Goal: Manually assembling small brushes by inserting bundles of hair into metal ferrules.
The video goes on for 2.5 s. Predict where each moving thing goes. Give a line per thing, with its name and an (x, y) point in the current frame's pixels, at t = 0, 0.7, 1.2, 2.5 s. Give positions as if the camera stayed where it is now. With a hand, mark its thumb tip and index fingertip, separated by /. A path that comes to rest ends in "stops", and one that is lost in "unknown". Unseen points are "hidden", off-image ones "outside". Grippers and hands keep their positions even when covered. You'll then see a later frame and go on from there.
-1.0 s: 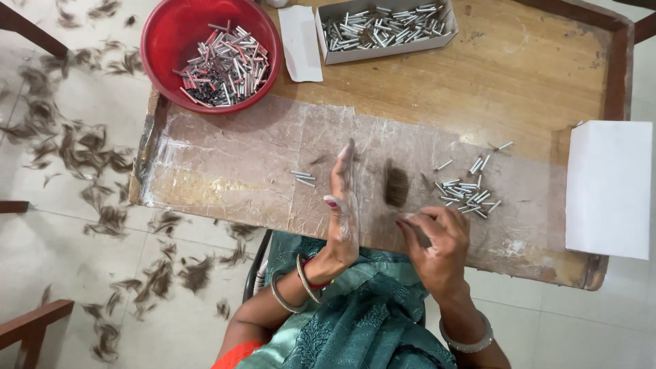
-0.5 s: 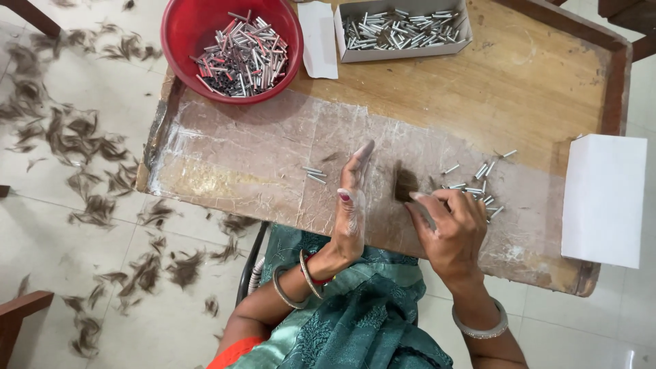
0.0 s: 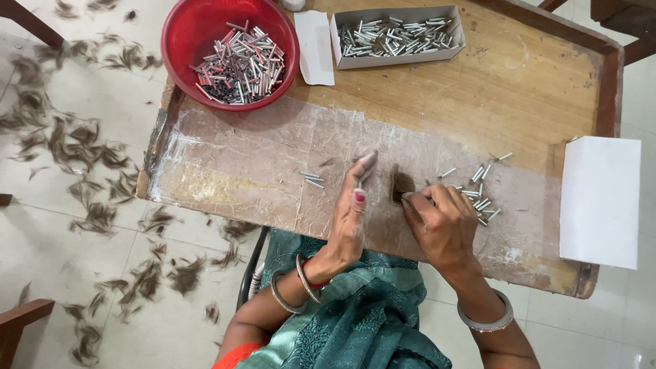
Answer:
small tuft of brown hair: hidden (401, 199) (416, 243) (408, 242)
left hand: (360, 193)/(370, 155) (395, 204)/(397, 190) (403, 270)/(415, 252) (395, 232)/(399, 235)
right hand: (404, 202)/(410, 197) (407, 207)/(413, 200) (417, 264)/(432, 268) (409, 247)/(417, 237)

